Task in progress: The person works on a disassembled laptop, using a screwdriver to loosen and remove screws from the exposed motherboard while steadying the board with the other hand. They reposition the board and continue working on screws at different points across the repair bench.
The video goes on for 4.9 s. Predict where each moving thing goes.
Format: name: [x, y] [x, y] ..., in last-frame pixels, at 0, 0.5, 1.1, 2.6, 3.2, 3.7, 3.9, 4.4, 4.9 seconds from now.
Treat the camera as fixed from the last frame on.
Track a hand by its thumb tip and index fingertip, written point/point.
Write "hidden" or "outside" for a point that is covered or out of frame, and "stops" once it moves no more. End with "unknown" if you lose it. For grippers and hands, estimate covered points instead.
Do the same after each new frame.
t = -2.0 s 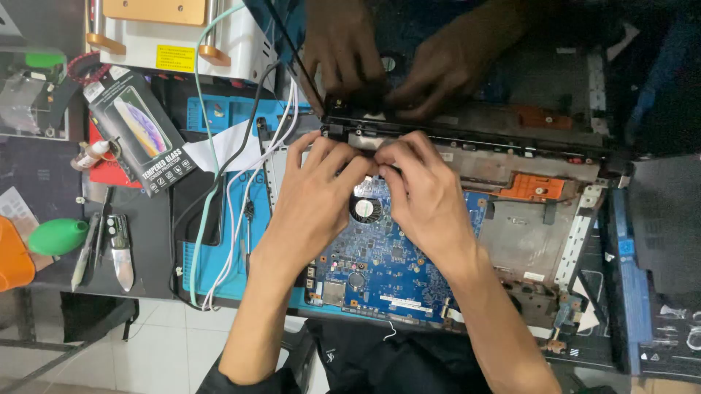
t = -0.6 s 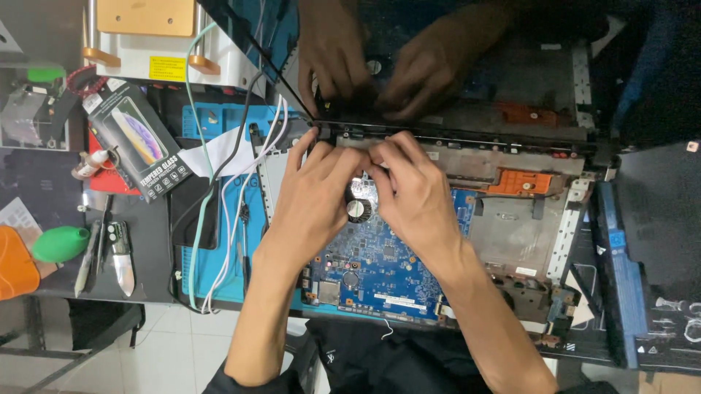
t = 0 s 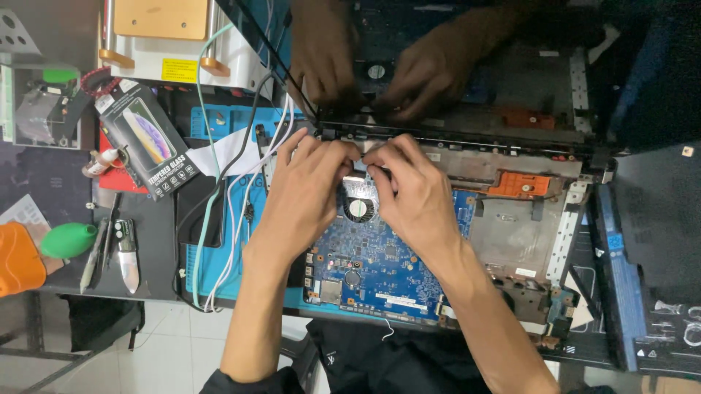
left hand: [338, 173]/[353, 156] [328, 183]/[357, 152] [323, 190]/[355, 150] [336, 174]/[352, 157] [343, 171]/[356, 153] [352, 175]/[362, 156] [351, 176]/[365, 156] [355, 222]/[361, 182] [353, 220]/[356, 183]

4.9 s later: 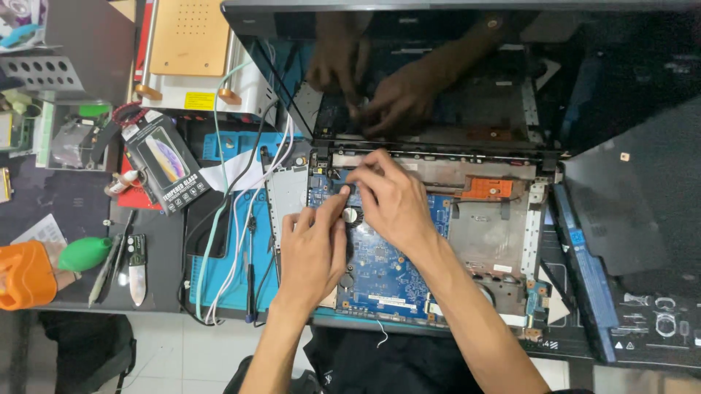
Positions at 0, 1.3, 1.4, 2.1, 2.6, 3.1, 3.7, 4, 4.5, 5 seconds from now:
left hand: [341, 223]/[343, 189] [322, 233]/[324, 212] [323, 232]/[324, 212] [325, 231]/[326, 212] [324, 226]/[321, 207] [328, 229]/[327, 211] [323, 231]/[322, 214] [324, 232]/[323, 216] [327, 231]/[322, 202] [358, 227]/[344, 188]
right hand: [359, 183]/[353, 180] [344, 192]/[346, 182] [347, 187]/[346, 180] [352, 184]/[347, 168] [355, 180]/[348, 153] [346, 190]/[341, 160] [349, 191]/[346, 167] [346, 196]/[335, 179] [359, 219]/[340, 185] [375, 250]/[370, 213]

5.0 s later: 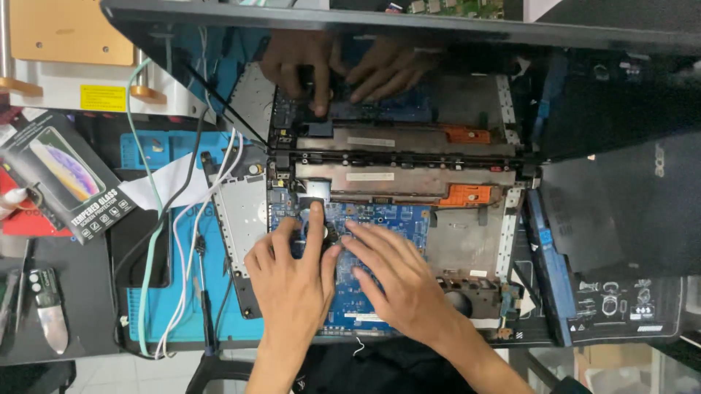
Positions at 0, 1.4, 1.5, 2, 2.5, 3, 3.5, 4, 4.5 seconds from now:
black-handled screwdriver: [204, 287] [204, 287] [204, 287] [204, 287] [204, 287] [204, 287] [204, 287] [204, 287] [188, 294]
left hand: [334, 248]/[317, 207] [372, 260]/[369, 224] [373, 262]/[370, 225] [372, 269]/[364, 230] [368, 272]/[362, 238] [327, 274]/[305, 239] [273, 284]/[256, 264] [203, 312]/[187, 299] [201, 302]/[182, 295]
right hand: [355, 274]/[348, 235] [390, 276]/[394, 235] [392, 277]/[395, 234] [390, 281]/[389, 239] [390, 286]/[389, 245] [408, 277]/[428, 226] [407, 276]/[425, 230] [328, 299]/[317, 256] [330, 300]/[320, 256]

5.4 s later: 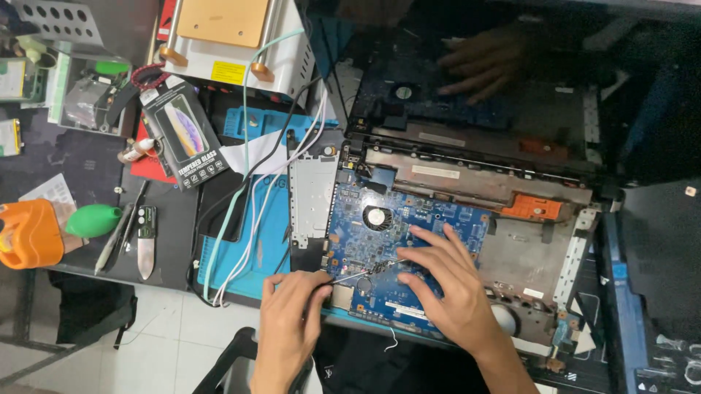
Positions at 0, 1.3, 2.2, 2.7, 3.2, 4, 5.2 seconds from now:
black-handled screwdriver: [353, 276] [358, 275] [362, 276] [360, 283] [343, 292] [348, 292] [361, 262]
left hand: [327, 288]/[325, 279] [342, 288]/[338, 279] [341, 288]/[336, 280] [339, 299]/[339, 285] [319, 312]/[318, 299] [329, 312]/[326, 294] [352, 282]/[350, 274]
right hand: [402, 277]/[402, 255] [413, 272]/[413, 265] [407, 278]/[405, 266] [412, 276]/[409, 270] [417, 271]/[415, 264] [416, 275]/[411, 266] [484, 264]/[498, 242]

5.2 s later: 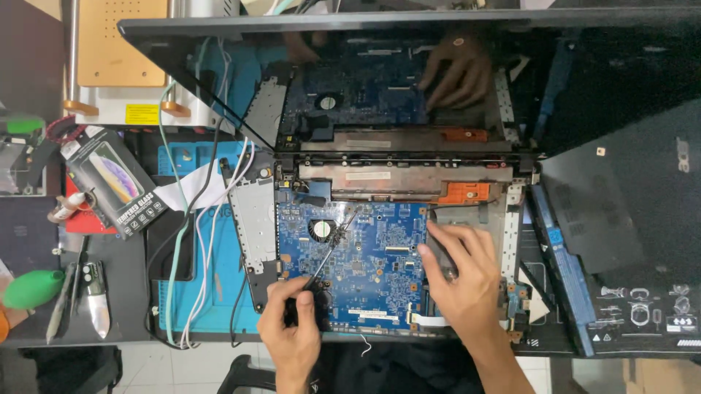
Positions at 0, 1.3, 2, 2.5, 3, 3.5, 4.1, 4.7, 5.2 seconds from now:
black-handled screwdriver: [321, 266] [339, 266] [379, 262] [377, 253] [394, 244] [410, 224] [352, 253] [347, 255] [362, 281]
left hand: [307, 289]/[304, 282] [324, 284]/[320, 279] [358, 278]/[354, 271] [357, 273]/[355, 265] [371, 262]/[369, 255] [389, 243]/[390, 239] [331, 273]/[330, 266] [327, 273]/[327, 267] [334, 315]/[330, 284]
right hand: [423, 247]/[431, 224] [419, 238]/[430, 228] [421, 239]/[431, 230] [420, 235]/[428, 236] [420, 234]/[429, 236] [420, 237]/[428, 238] [421, 235]/[429, 233] [403, 285]/[419, 251] [402, 284]/[415, 259]

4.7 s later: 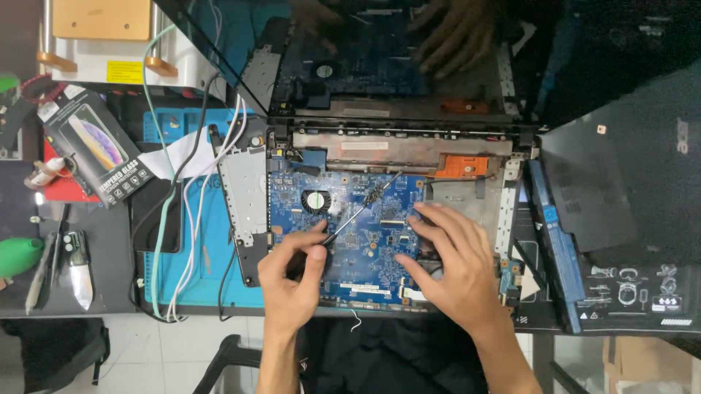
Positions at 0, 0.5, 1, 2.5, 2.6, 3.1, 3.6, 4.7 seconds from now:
black-handled screwdriver: [343, 227] [357, 250] [387, 216] [449, 197] [449, 201] [446, 197] [355, 222] [359, 252]
left hand: [322, 244]/[322, 238] [327, 283]/[324, 251] [366, 249]/[359, 224] [431, 249]/[407, 227] [450, 255]/[442, 216] [418, 244]/[417, 200] [313, 247]/[307, 224] [322, 261]/[320, 250]
right hand: [399, 257]/[416, 222] [399, 256]/[412, 231] [398, 260]/[418, 210] [405, 269]/[411, 234] [404, 262]/[411, 234] [404, 268]/[408, 225] [398, 264]/[408, 226] [418, 243]/[419, 234]

